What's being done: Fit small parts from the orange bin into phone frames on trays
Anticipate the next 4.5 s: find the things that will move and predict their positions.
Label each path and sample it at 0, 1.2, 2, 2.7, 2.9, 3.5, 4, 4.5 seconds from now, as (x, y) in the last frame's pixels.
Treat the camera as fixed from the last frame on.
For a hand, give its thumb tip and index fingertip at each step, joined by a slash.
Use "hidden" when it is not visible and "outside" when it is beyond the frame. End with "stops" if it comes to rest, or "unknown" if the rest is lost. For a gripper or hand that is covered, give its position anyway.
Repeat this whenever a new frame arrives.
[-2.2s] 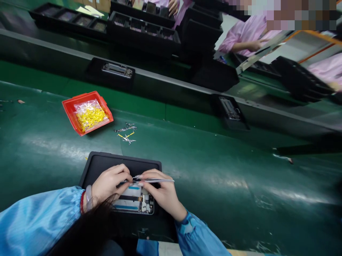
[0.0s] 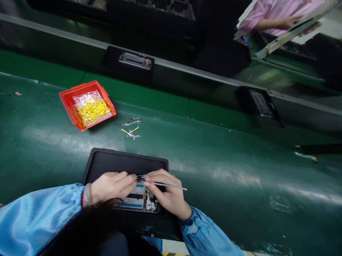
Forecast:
silver tweezers: (163, 185) (160, 194) (162, 194) (174, 181) (169, 184) (158, 188) (168, 192) (185, 194)
left hand: (133, 183)/(135, 182) (133, 182)/(136, 181) (136, 184)/(136, 182) (134, 179)/(136, 180) (135, 176)/(135, 177) (135, 175)/(135, 178) (130, 174)/(138, 175) (126, 170)/(140, 169)
right hand: (149, 182)/(148, 183) (148, 188)/(141, 184) (149, 188)/(143, 185) (157, 178)/(154, 177) (154, 180)/(151, 180) (148, 184)/(142, 185) (158, 185)/(150, 182) (180, 193)/(175, 184)

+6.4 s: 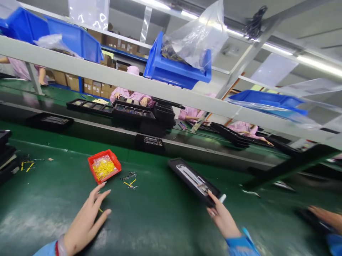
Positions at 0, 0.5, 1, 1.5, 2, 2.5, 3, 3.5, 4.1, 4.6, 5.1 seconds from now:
silver tweezers: (222, 199) (165, 154) (165, 173) (164, 205) (145, 190) (129, 178) (134, 176) (136, 174) (133, 178) stops
black tray: (194, 182) (180, 152) (186, 157) stops
silver phone frame: (193, 180) (179, 150) (185, 155) stops
black tray: (150, 144) (150, 144) (155, 158) (164, 181) (145, 209) (120, 248) stops
silver phone frame: (153, 142) (153, 142) (160, 155) (170, 175) (152, 199) (131, 227) stops
left hand: (106, 209)/(111, 194) (103, 208)/(107, 198) (98, 208)/(97, 213) (100, 205)/(97, 205) (106, 163)/(105, 166) (110, 158)/(109, 161) (122, 170)/(121, 172) (126, 177)/(126, 179) (124, 179)/(125, 181) (113, 166)/(111, 171) (123, 177)/(125, 177)
right hand: (203, 189)/(205, 194) (164, 157)/(167, 154) unknown

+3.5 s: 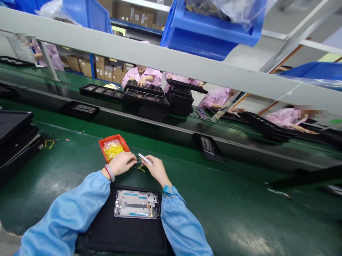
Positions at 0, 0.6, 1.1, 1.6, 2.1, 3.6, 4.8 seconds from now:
silver tweezers: (145, 159) (142, 163) (143, 162) (142, 161) (142, 161) (145, 184) (162, 195)
small thin strip part: hidden hidden hidden (135, 161) (136, 160) (135, 184) hidden
left hand: (135, 161)/(135, 163) (133, 163)/(134, 165) (122, 150)/(121, 154) (132, 161)/(134, 161) (133, 162)/(134, 164) (132, 186)/(133, 189) (137, 226)/(140, 233)
right hand: (142, 162)/(141, 162) (143, 168)/(136, 165) (143, 165)/(138, 164) (140, 163)/(139, 162) (138, 164)/(135, 164) (141, 187)/(141, 191) (165, 185)/(157, 199)

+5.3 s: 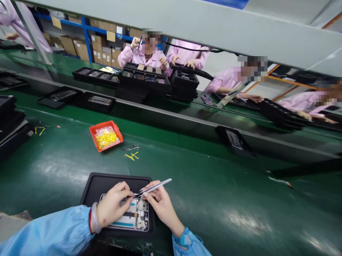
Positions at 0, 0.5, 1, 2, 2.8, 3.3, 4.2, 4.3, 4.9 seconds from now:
silver tweezers: (155, 187) (155, 190) (153, 193) (154, 199) (152, 191) (151, 193) (148, 198) stops
left hand: (129, 196)/(135, 200) (129, 196)/(134, 200) (127, 197)/(133, 197) (134, 207)/(137, 203) (125, 197)/(127, 200) (124, 197)/(126, 201) (124, 196)/(128, 202) (124, 197)/(129, 203) (124, 203)/(127, 202)
right hand: (145, 193)/(147, 189) (143, 194)/(145, 194) (141, 195)/(142, 198) (145, 196)/(145, 198) (139, 194)/(145, 191) (139, 196)/(144, 194) (135, 198)/(136, 200) stops

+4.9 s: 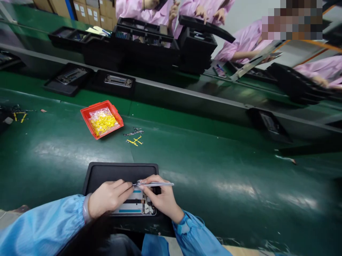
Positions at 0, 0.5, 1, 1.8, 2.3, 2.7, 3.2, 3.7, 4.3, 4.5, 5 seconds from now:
silver tweezers: (156, 184) (156, 187) (158, 186) (167, 189) (157, 189) (157, 189) (157, 187) (158, 186) (155, 190) (155, 190) (161, 189)
left hand: (129, 193)/(133, 189) (128, 194)/(133, 191) (128, 192)/(134, 191) (128, 191)/(133, 193) (121, 194)/(132, 193) (123, 200)/(131, 194) (125, 199)/(134, 191) (126, 199)/(134, 191) (123, 195)/(132, 191) (122, 194)/(132, 190) (125, 190)/(132, 190)
right hand: (140, 185)/(142, 186) (142, 187)/(145, 187) (143, 188)/(147, 187) (150, 189)/(154, 189) (144, 189)/(148, 188) (142, 188)/(145, 189) (143, 188)/(146, 186) (144, 187)/(148, 186) (141, 188)/(143, 190) (141, 189)/(143, 190) (149, 189)/(154, 188)

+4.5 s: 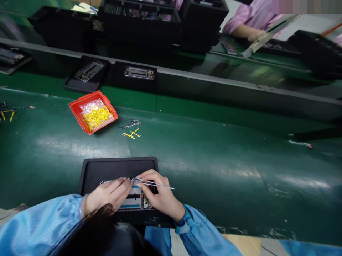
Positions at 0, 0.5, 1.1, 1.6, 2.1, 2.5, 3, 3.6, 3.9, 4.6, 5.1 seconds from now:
silver tweezers: (154, 184) (159, 183) (156, 187) (164, 175) (156, 180) (152, 185) (151, 182) (180, 171) (178, 167) (168, 182) (167, 188)
left hand: (120, 189)/(131, 184) (122, 185)/(131, 184) (122, 184)/(131, 183) (130, 178)/(133, 179) (129, 176)/(133, 179) (129, 176)/(132, 179) (130, 176)/(133, 179) (126, 181)/(132, 178) (121, 179)/(134, 177) stops
right hand: (140, 184)/(142, 184) (147, 183)/(152, 183) (140, 184)/(141, 189) (152, 175)/(157, 175) (145, 179)/(147, 181) (143, 183)/(142, 185) (144, 184)/(140, 184) (167, 170)/(169, 167) (167, 167)/(170, 164) (163, 183)/(168, 192) (154, 195)/(159, 191)

